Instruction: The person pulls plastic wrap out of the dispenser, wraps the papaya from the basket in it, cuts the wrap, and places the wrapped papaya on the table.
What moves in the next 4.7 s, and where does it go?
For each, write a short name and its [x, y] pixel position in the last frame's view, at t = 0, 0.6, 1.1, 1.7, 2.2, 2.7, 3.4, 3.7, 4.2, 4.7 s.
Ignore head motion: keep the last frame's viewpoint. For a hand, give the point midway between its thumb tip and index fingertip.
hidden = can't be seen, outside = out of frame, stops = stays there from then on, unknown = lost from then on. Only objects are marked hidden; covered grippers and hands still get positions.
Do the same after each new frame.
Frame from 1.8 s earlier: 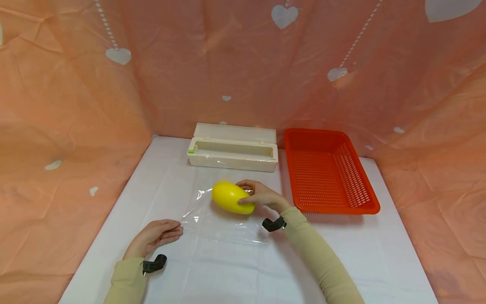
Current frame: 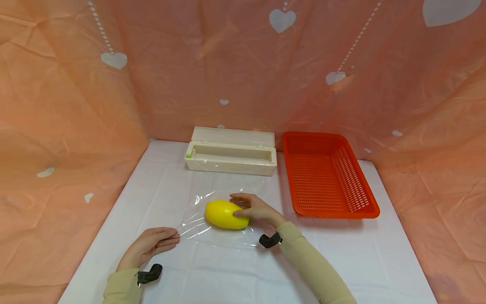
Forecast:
clear plastic wrap sheet: [226, 215] [225, 215] [224, 215] [224, 215] [224, 214] [225, 213] [225, 203] [228, 195] stops
left hand: [174, 233] [174, 234] [172, 233] [170, 231] [173, 234] [177, 235] [177, 218] [181, 203] [193, 187] [194, 189]
right hand: [228, 206] [230, 211] [247, 213] [244, 248] [246, 245] [253, 240] [243, 230] [244, 222] [251, 215] [253, 207]

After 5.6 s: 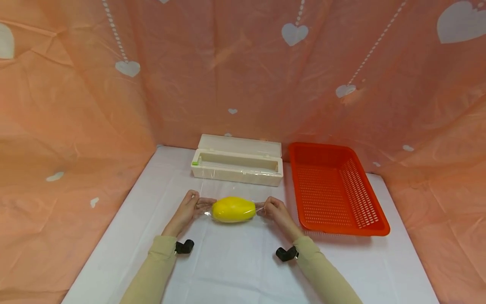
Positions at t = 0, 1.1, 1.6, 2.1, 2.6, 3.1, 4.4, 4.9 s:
yellow papaya: [233, 209] [233, 212] [233, 212] [233, 209] [233, 208] [234, 206] [238, 192] [237, 190]
clear plastic wrap sheet: [234, 200] [233, 202] [233, 202] [231, 202] [232, 201] [233, 200] [237, 189] [237, 188]
left hand: [196, 196] [198, 197] [197, 198] [182, 187] [228, 203] [224, 208] [219, 188] [214, 187]
right hand: [262, 210] [246, 214] [236, 219] [236, 214] [237, 213] [240, 210] [245, 193] [249, 191]

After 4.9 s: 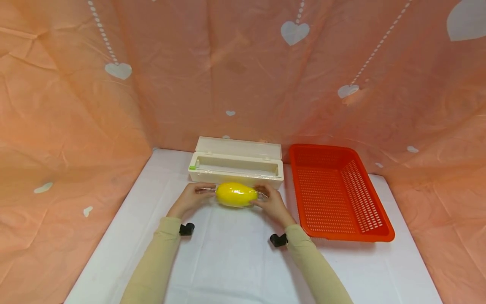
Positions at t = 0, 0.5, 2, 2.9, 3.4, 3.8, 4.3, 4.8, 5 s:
left hand: [212, 191] [209, 186] [200, 188] [199, 190] [200, 190] [198, 190] [197, 190] [192, 185] [185, 179]
right hand: [249, 195] [251, 197] [263, 193] [263, 193] [262, 194] [263, 194] [267, 192] [277, 187] [281, 183]

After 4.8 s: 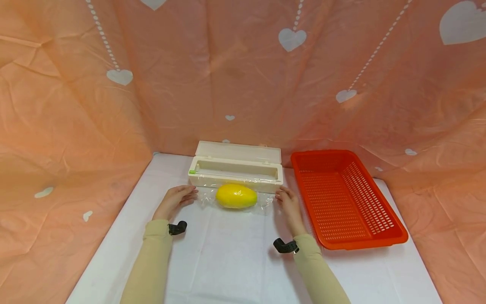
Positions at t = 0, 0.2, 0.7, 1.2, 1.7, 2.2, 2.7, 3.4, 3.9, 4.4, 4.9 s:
left hand: [191, 188] [185, 183] [180, 171] [187, 170] [192, 171] stops
right hand: [276, 190] [280, 187] [267, 170] [241, 156] [219, 155] [209, 154] [198, 160] [196, 167] [190, 171] [193, 171] [196, 171]

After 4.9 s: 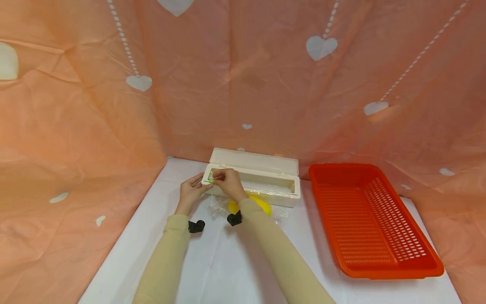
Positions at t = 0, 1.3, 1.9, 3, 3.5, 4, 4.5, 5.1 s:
green cutter slider: [211, 180] [212, 180] [215, 181] [219, 182] [220, 183] [222, 183] [220, 183] [237, 184]
right hand: [209, 179] [210, 180] [213, 180] [217, 182] [219, 182] [221, 182] [218, 182] [233, 184]

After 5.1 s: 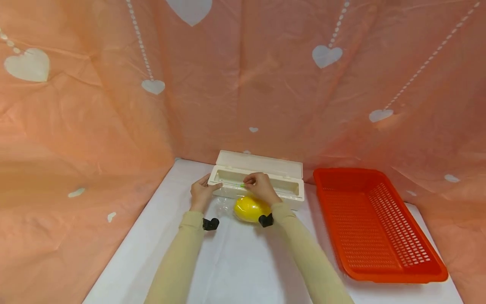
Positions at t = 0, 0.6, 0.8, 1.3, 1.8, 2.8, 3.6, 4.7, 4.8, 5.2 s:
green cutter slider: [243, 185] [258, 189] [258, 189] [258, 188] [281, 192] [293, 196] [301, 196] stops
left hand: [212, 179] [213, 179] [213, 179] [213, 179] [212, 180] [213, 179] [213, 180] [208, 182] [207, 185] [214, 189]
right hand: [239, 185] [255, 188] [257, 188] [254, 186] [276, 191] [286, 191] [292, 192] [295, 195] stops

